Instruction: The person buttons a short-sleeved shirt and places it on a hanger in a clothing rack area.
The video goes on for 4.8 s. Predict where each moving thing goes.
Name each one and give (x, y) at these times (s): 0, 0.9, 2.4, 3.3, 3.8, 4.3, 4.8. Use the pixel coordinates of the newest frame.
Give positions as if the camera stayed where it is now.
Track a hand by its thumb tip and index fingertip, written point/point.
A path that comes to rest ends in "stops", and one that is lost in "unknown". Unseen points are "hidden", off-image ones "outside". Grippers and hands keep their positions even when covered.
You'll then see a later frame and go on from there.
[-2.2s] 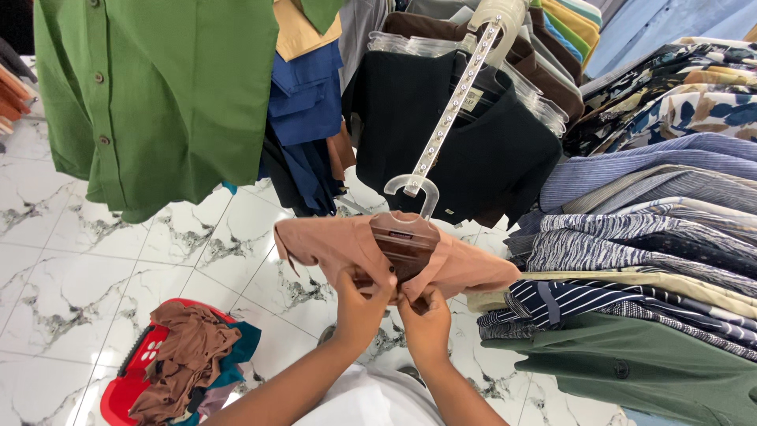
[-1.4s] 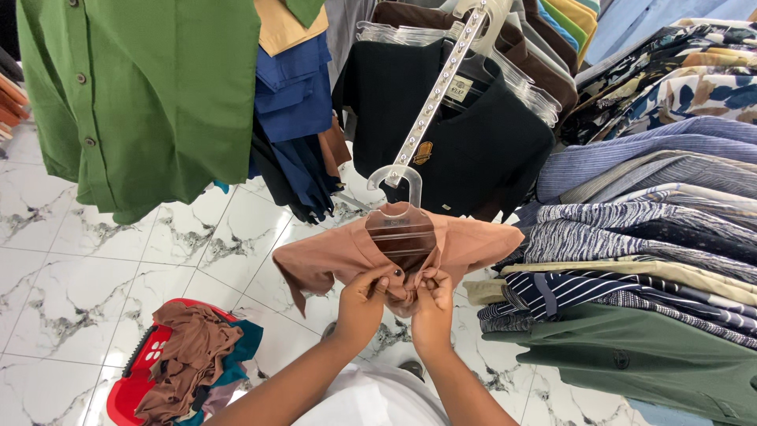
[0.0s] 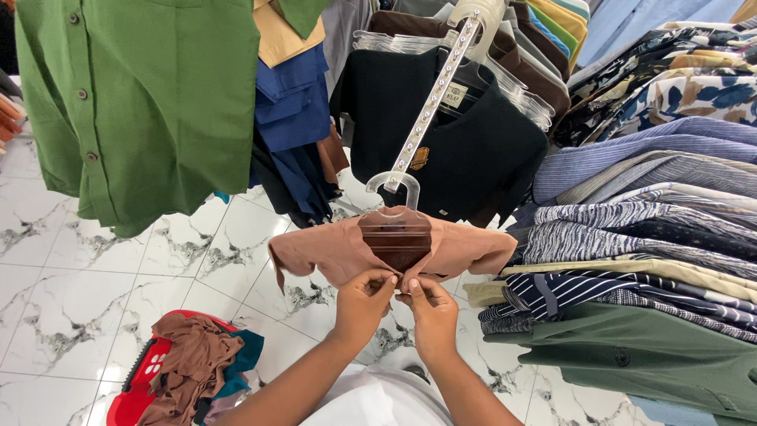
left hand: (393, 279)/(396, 280) (399, 279)/(403, 282) (389, 272)/(389, 282) (396, 276)/(400, 277) (397, 281)/(400, 274) (392, 280)/(398, 285) (371, 255)/(366, 249)
right hand: (414, 282)/(405, 282) (416, 283)/(408, 279) (408, 277)/(404, 278) (407, 279)/(405, 274) (406, 284)/(403, 273) (402, 283)/(400, 285) (466, 243)/(478, 236)

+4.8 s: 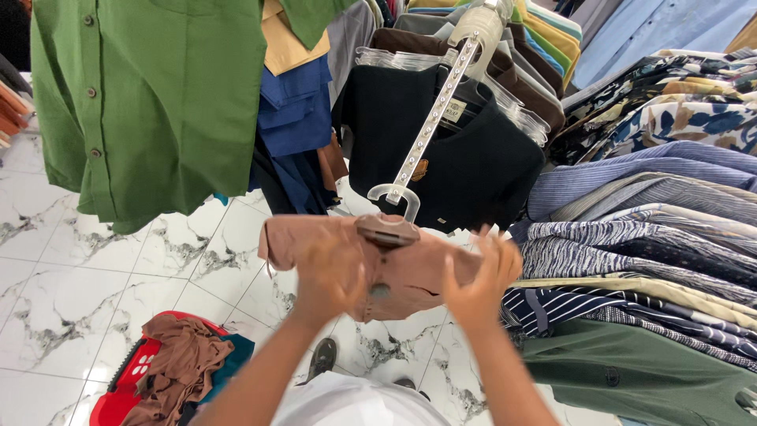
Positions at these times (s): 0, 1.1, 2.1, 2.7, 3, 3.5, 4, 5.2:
salmon short-sleeved shirt on a clear hanger: (384, 267) (382, 266) (381, 272) (385, 275) (373, 276) (362, 281) (339, 318) (371, 262)
left hand: (363, 262)/(359, 256) (293, 245)/(295, 226) (265, 298)/(267, 290) (257, 300)/(264, 308) (208, 293)/(208, 290) (210, 290)/(214, 290) (145, 307)/(150, 314) (282, 241)/(279, 239)
right hand: (457, 253)/(469, 247) (471, 274)/(477, 285) (486, 278)/(491, 287) (492, 297)/(510, 319) (504, 324)/(510, 330) (464, 374)/(464, 377) (484, 419)/outside (422, 300)/(430, 301)

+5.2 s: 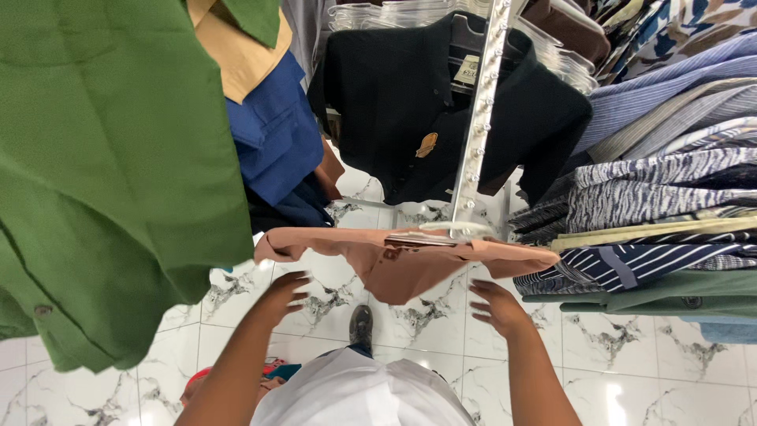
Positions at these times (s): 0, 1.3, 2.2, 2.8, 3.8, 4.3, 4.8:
salmon short-sleeved shirt on a clear hanger: (405, 260) (423, 309) (411, 345) (388, 364) (378, 380) (367, 400) (370, 389)
left hand: (301, 273)/(293, 269) (343, 337)/(326, 364) outside outside outside outside outside
right hand: (476, 286)/(480, 280) (506, 338)/(506, 351) (496, 413)/(487, 413) outside outside outside outside

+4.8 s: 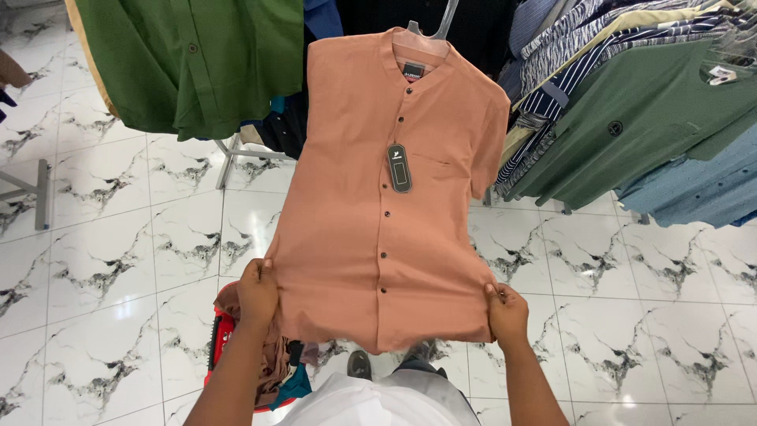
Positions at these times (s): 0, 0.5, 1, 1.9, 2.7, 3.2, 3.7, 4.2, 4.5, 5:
salmon short-sleeved shirt on a clear hanger: (390, 199) (388, 200) (373, 154) (356, 166) (350, 160) (357, 196) (398, 208) (439, 178) (428, 177) (422, 180)
left hand: (266, 264)/(272, 271) (282, 297)/(285, 306) (242, 308)/(247, 318) (229, 310)/(237, 321) (213, 313)/(214, 334) (199, 295)/(203, 308) (307, 210)/(299, 197) (462, 292)/(443, 302) (490, 208)/(485, 170) (463, 201)/(467, 197)
right hand: (488, 287)/(484, 291) (459, 290)/(481, 271) (292, 287)/(287, 273) (299, 245)/(304, 260) (380, 232)/(381, 232) (397, 301)/(396, 294) (418, 336)/(443, 344) (428, 362)/(449, 365) (428, 371)/(450, 372) (443, 359)/(456, 357)

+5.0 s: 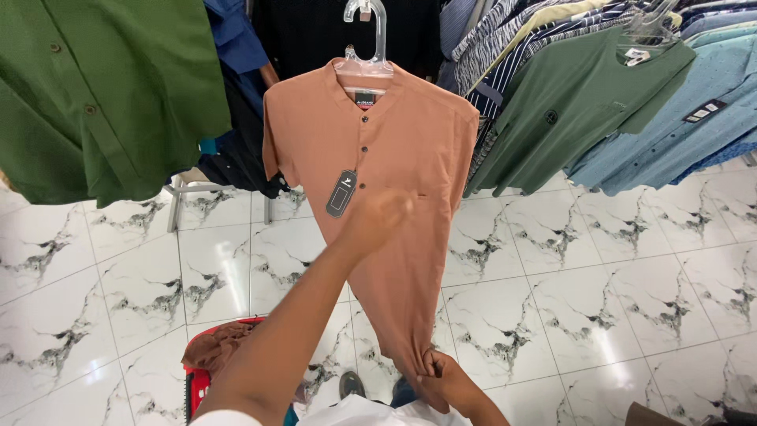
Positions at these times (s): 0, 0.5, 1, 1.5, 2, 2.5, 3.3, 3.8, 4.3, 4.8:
salmon short-sleeved shirt on a clear hanger: (376, 195) (362, 186) (349, 123) (355, 139) (364, 186) (359, 164) (343, 160) (336, 151) (354, 142) (405, 141)
left hand: (412, 223)/(416, 217) (408, 305)/(397, 303) (302, 64)/(294, 58) (280, 110)/(279, 101) (225, 266)/(238, 255) (251, 154)/(250, 158) (268, 230)/(271, 234) (303, 169)/(308, 175) (314, 154)/(316, 161) (346, 31)/(337, 45)
right hand: (423, 379)/(435, 374) (457, 306)/(453, 303) (428, 95)/(432, 78) (421, 106)/(426, 104) (471, 214)/(484, 215) (427, 128)/(414, 130) (452, 191)/(448, 191) (391, 73)/(384, 43) (420, 73)/(413, 79) (452, 111)/(444, 112)

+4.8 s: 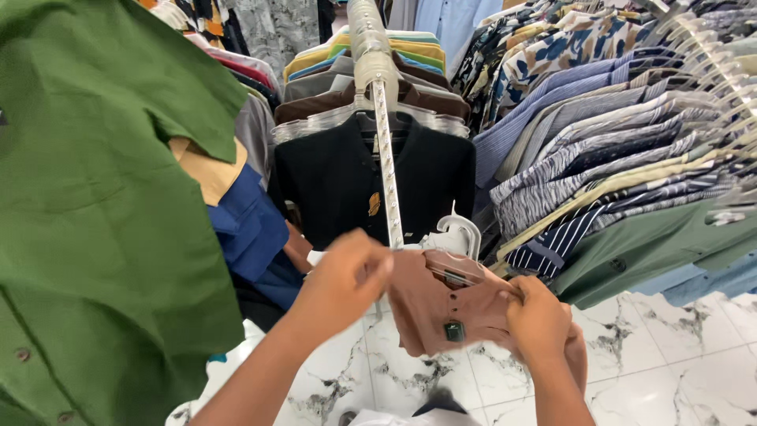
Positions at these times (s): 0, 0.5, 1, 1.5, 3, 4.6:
salmon short-sleeved shirt on a clear hanger: (450, 308) (441, 237) (402, 184) (394, 192) (384, 223) (381, 204)
left hand: (393, 271)/(382, 286) (414, 157)/(373, 112) (388, 173)/(375, 113) (391, 171)/(385, 130) (257, 266)/(243, 259) (371, 251)/(377, 250)
right hand: (515, 302)/(503, 298) (471, 190)/(473, 189) (440, 140)/(441, 137) (418, 156)/(418, 152) (511, 243)/(511, 245) (407, 229)/(402, 225)

